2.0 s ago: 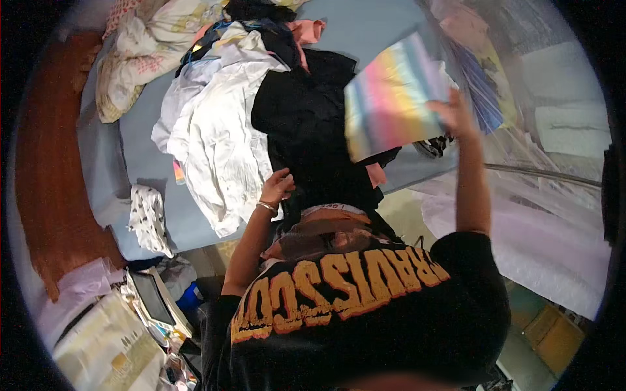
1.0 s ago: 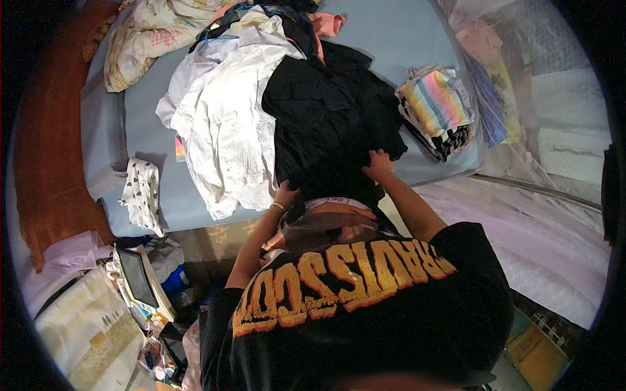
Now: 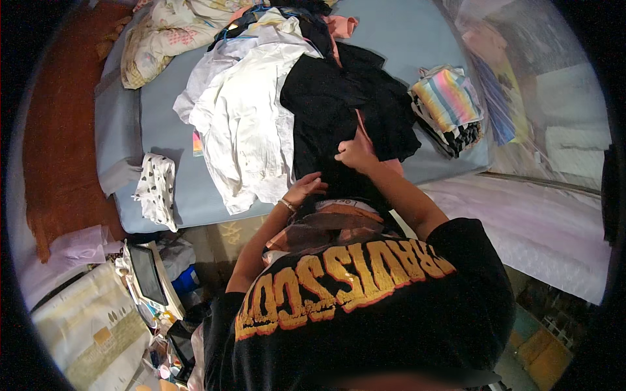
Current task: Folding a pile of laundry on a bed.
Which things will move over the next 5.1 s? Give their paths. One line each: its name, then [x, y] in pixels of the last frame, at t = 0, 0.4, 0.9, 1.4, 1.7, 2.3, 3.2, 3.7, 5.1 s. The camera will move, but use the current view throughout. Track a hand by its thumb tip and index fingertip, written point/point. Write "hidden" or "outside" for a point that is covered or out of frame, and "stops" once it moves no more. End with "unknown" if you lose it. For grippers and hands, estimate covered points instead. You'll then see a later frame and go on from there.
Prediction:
black garment: [325, 132] [316, 131] [328, 94] stops
white T-shirt: [246, 122] [246, 122] [246, 126] [261, 167] [226, 182] [295, 29] [314, 123] [321, 160] [318, 161]
left hand: [318, 179]/[321, 173] [303, 159]/[308, 157] [275, 176]/[275, 171] [255, 245]/[251, 244] [127, 216]/[126, 207] [68, 203]/[66, 193] [226, 169]/[227, 163] [216, 209]/[218, 208] [244, 148]/[239, 135]
right hand: [334, 163]/[341, 157] [323, 175]/[332, 169] [383, 164]/[385, 163] [289, 124]/[281, 103] [296, 92]/[294, 87] [511, 74]/[517, 36] [424, 180]/[417, 162] [427, 206]/[418, 194] [389, 110]/[393, 107]

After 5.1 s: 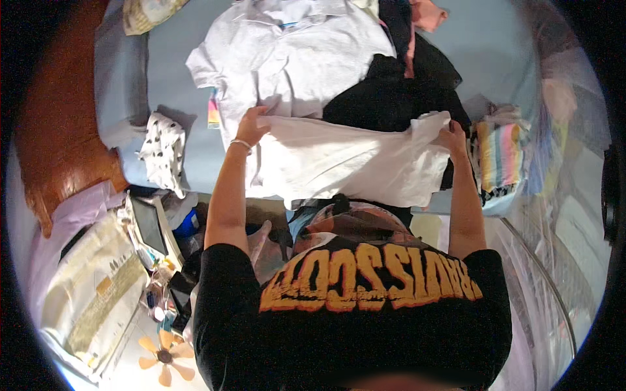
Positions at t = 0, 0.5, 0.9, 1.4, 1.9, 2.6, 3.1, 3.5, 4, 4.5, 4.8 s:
white T-shirt: [347, 159] [354, 165] [439, 199] [346, 157] [364, 169] [398, 175] [407, 167] [397, 159] [420, 184] [527, 163] [504, 149]
white polo shirt on blue hanger: [284, 78] [284, 78] [284, 78] [284, 78] [284, 78] [284, 78] [284, 78] [284, 78] [284, 78] [284, 78] [282, 93]
left hand: [268, 127]/[264, 110] [252, 133]/[252, 126] [197, 152]/[195, 139] [244, 167]/[239, 157] [252, 156]/[247, 146] [351, 158]/[347, 132] [347, 135]/[352, 111] [351, 152]/[335, 139] [374, 167]/[373, 150] [438, 175]/[434, 135] [307, 165]/[275, 145]
right hand: [440, 129]/[444, 123] [463, 136]/[460, 134] [515, 208]/[515, 203] [398, 178]/[397, 173] [376, 174]/[382, 159] [435, 169]/[422, 164] [435, 171]/[434, 161] [415, 171]/[412, 174] [439, 179]/[443, 175] [540, 170]/[547, 174] [420, 167]/[427, 156]

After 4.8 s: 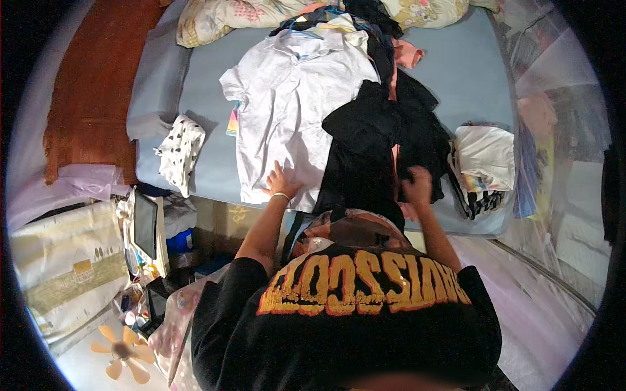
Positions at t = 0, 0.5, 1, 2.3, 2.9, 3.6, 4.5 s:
white polo shirt on blue hanger: [289, 115] [283, 125] [270, 156] [273, 153] [265, 143] [476, 29] [458, 73]
cream garment: [350, 34] [350, 34] [350, 34] [350, 34] [350, 34] [350, 34] [302, 64]
left hand: [304, 182]/[278, 162] [272, 221]/[274, 205] [277, 250]/[276, 244] [255, 246]/[254, 247] [217, 220]/[224, 215] [329, 134]/[323, 120] [260, 92]/[265, 87]
right hand: [407, 182]/[413, 170] [367, 171]/[367, 167] [343, 95]/[353, 83] [309, 113]/[315, 107] [288, 134]/[291, 130] [495, 46]/[504, 42] [345, 91]/[345, 70]

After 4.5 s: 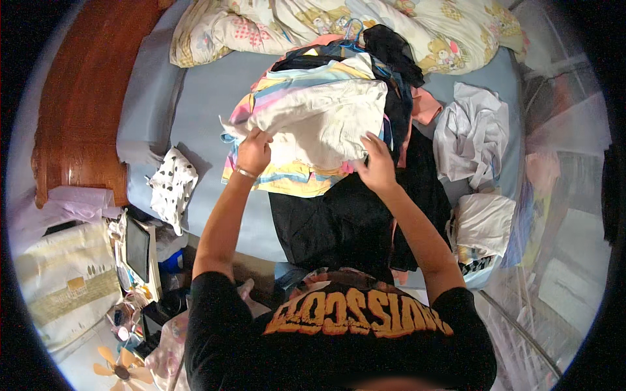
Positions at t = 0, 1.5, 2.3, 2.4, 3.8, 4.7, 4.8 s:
cream garment: [315, 122] [373, 314] [518, 244] [501, 235] [482, 249] stops
rainbow striped T-shirt: [284, 176] [284, 176] [318, 129] [304, 133] [313, 215] [319, 252] [336, 275]
left hand: [264, 146]/[270, 140] [342, 308]/[355, 290] [303, 199]/[299, 191] [309, 196]/[307, 188] [334, 249]/[337, 240] [360, 261]/[370, 258] [401, 319]/[401, 315]
right hand: [358, 161]/[363, 139] [345, 263]/[342, 247] [497, 222]/[504, 214] [484, 223]/[492, 216] [355, 262]/[349, 255] [365, 250]/[362, 241] [369, 257]/[373, 230]

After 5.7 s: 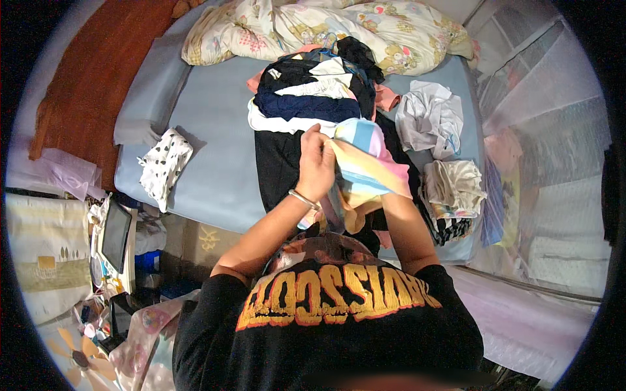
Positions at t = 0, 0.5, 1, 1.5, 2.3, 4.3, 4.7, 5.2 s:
rainbow striped T-shirt: [360, 171] [361, 170] [338, 167] [332, 155] [320, 165] [325, 125] [306, 199] [311, 199]
left hand: [329, 142]/[326, 140] [372, 214]/[358, 201] [354, 222]/[369, 198] [321, 204]/[295, 169] [199, 158]/[210, 156] [233, 187]/[233, 184] [266, 241]/[259, 234] [297, 162]/[299, 148]
right hand: [356, 156]/[355, 130] [354, 138]/[349, 118] [345, 154]/[329, 141] [338, 142]/[322, 137] [463, 172]/[465, 169] [467, 159]/[470, 149] [379, 244]/[380, 245] [362, 210]/[364, 205]

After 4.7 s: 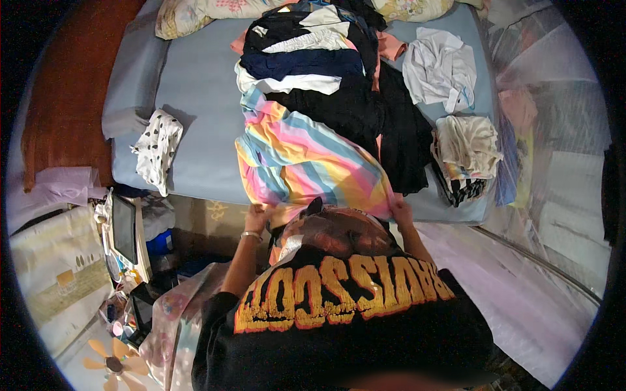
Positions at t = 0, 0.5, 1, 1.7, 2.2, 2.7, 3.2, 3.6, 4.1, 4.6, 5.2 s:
rainbow striped T-shirt: [308, 161] [314, 163] [374, 58] [343, 112] [346, 108] [326, 93] [286, 95] [330, 130] [327, 118] [324, 118] [332, 107]
left hand: [271, 212]/[264, 204] [294, 125]/[295, 108] [227, 36]/[224, 28] [313, 158]/[315, 154] [295, 143]/[296, 132] [239, 111]/[226, 93] [330, 9]/[337, 4] [282, 138]/[277, 133] [260, 171]/[261, 171] [262, 167]/[253, 159] [253, 109]/[258, 102]
right hand: [390, 204]/[391, 205] [369, 170]/[371, 164] [492, 134]/[495, 132] [371, 186]/[372, 180] [352, 173]/[346, 163] [339, 161]/[322, 146] [382, 119]/[386, 101] [386, 190]/[395, 185] [391, 145]/[390, 149] [352, 158]/[357, 147] [422, 77]/[417, 71]

